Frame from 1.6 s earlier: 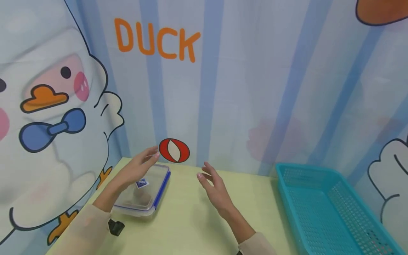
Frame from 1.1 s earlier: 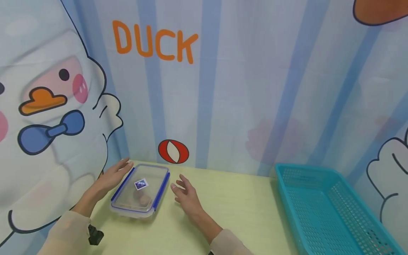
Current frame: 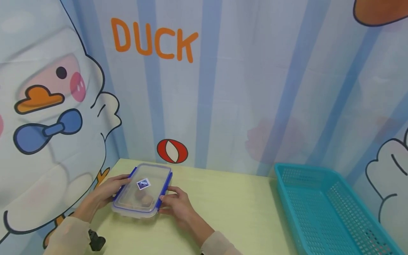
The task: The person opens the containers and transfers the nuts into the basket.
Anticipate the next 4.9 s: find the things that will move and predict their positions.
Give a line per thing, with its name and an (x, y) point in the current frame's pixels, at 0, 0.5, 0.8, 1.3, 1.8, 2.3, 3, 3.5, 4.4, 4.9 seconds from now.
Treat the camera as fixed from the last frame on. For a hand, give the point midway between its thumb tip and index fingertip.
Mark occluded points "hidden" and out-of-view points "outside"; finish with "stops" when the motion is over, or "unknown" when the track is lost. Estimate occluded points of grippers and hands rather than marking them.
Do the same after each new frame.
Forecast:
clear plastic container with blue latches: (143, 195) (169, 190) (192, 187) (219, 197) (223, 200) stops
clear lid with blue rim: (143, 187) (169, 181) (192, 178) (219, 188) (223, 194) stops
left hand: (137, 173) (159, 169) (178, 166) (202, 174) (206, 179) (207, 181) (208, 182) (207, 183) (208, 181) (202, 178)
right hand: (166, 187) (191, 178) (212, 175) (236, 184) (239, 189) (239, 187) (237, 186) (241, 189) (234, 190) (235, 189)

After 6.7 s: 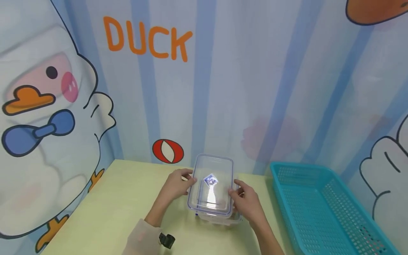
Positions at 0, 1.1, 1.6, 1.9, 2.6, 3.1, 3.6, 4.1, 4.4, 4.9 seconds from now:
clear lid with blue rim: (212, 184) (174, 162) (165, 177) (161, 184) (155, 194) (156, 198) stops
left hand: (195, 172) (155, 152) (151, 163) (147, 173) (144, 180) (145, 184) (144, 183) (162, 172) (181, 168) (200, 178)
right hand: (229, 180) (195, 163) (190, 170) (185, 178) (179, 189) (179, 191) (177, 192) (186, 183) (207, 180) (209, 187)

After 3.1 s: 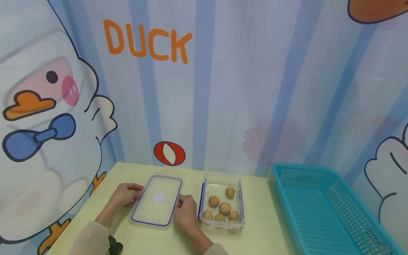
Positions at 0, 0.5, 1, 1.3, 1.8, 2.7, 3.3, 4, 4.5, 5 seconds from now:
walnut: (214, 201) (214, 201) (214, 201) (214, 201) (214, 201) (217, 195) (265, 187) (297, 199) (295, 206) hidden
left hand: (146, 186) (146, 186) (163, 174) (182, 170) (201, 180) (206, 184) stops
right hand: (181, 194) (178, 194) (187, 186) (208, 182) (211, 189) (215, 190) (259, 183) (288, 193) (285, 199) (278, 186)

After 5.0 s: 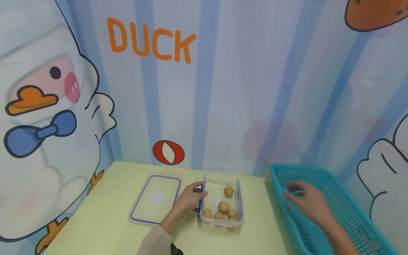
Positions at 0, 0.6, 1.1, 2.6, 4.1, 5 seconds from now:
walnut: (229, 191) (229, 191) (228, 191) (227, 187) (299, 207) (295, 214)
right hand: (276, 185) (232, 178) (224, 181) (222, 180) (289, 201) (283, 208)

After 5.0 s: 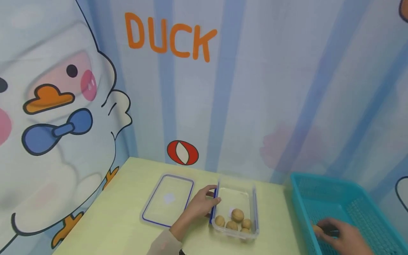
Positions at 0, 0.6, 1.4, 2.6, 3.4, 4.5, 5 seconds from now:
walnut: (317, 231) hidden hidden (318, 243) stops
walnut: (237, 215) (237, 215) (237, 215) (237, 217) (272, 210) (327, 226) (325, 232)
right hand: (303, 222) (303, 227) (274, 200) (232, 207) (261, 198) (312, 209) (310, 213)

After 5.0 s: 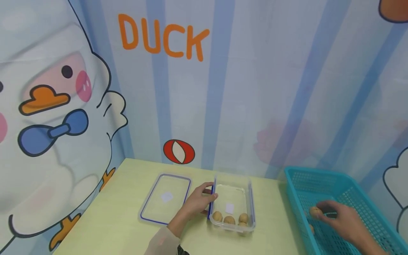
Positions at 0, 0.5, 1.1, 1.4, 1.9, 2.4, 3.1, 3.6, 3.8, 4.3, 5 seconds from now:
walnut: (316, 212) (330, 243) (330, 243) (330, 243) (330, 243) (330, 243) (330, 243) (330, 243) (330, 243) (330, 243) hidden
walnut: (217, 216) (217, 216) (217, 216) (217, 216) (217, 216) (218, 216) (265, 200) (306, 202) (309, 205) (310, 212) hidden
right hand: (304, 203) (304, 204) (267, 189) (233, 197) (216, 206) (215, 210) (258, 194) (295, 194) (299, 197) (299, 204) (259, 192)

